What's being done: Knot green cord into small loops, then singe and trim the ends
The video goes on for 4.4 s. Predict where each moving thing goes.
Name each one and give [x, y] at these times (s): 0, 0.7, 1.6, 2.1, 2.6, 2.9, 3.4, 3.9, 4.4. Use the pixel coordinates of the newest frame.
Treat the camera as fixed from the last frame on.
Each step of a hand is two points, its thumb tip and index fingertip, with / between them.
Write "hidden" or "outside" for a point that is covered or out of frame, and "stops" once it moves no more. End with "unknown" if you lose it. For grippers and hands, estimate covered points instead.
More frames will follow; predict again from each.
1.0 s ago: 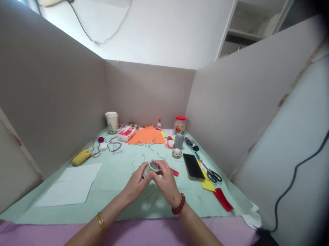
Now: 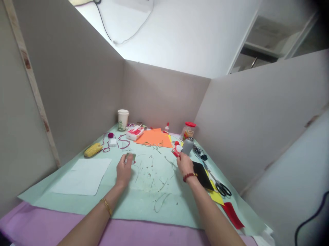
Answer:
white spool of green cord: [131, 158] [135, 161] [139, 160] [149, 169] [164, 166] [168, 162] [182, 159] [174, 163] [169, 159]
small round white figurine: [185, 160] [185, 160] [192, 153] [193, 157] stops
left hand: [131, 155]/[133, 159] [137, 157]/[138, 161] [139, 156]/[141, 160] [147, 162]/[152, 161] [146, 160]/[145, 167] [138, 155]/[138, 160] [114, 151]/[116, 154] [137, 158]/[136, 151] [154, 170]/[158, 172]
right hand: [178, 158]/[179, 158] [169, 169]/[166, 166] [190, 154]/[194, 153] [153, 172]/[147, 156] [161, 169]/[160, 161] [169, 160]/[167, 158] [184, 158]/[183, 157] [173, 160]/[173, 156] [172, 159]/[169, 153]

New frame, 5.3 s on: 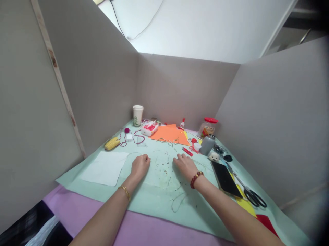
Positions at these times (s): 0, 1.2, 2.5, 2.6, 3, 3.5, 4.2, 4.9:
white spool of green cord: hidden [202, 222] outside outside outside outside outside outside
left hand: [148, 159]/[149, 163] [139, 239]/outside outside outside outside outside outside outside
right hand: [181, 163]/[174, 163] [199, 228]/[202, 207] outside/[205, 238] outside/[206, 244] outside outside/[168, 245] outside outside

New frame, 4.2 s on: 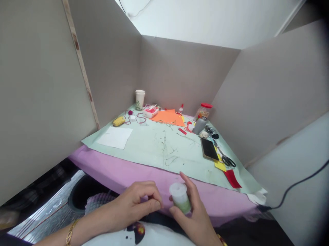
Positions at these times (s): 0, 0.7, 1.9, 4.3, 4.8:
white spool of green cord: [180, 197] [184, 206] hidden hidden hidden
left hand: [162, 202]/[163, 211] [171, 212]/[170, 219] [162, 211]/[155, 216] [138, 232]/[140, 237] unknown
right hand: [176, 205]/[180, 175] [180, 214]/[181, 182] unknown

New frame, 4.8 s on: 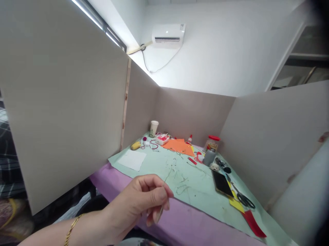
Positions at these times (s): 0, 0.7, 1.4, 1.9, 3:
white spool of green cord: hidden [218, 148] [209, 137] [237, 161] hidden
left hand: [171, 190]/[167, 197] [207, 183]/[204, 200] [172, 164]/[167, 176] [172, 165]/[167, 179] [162, 206]/[158, 216]

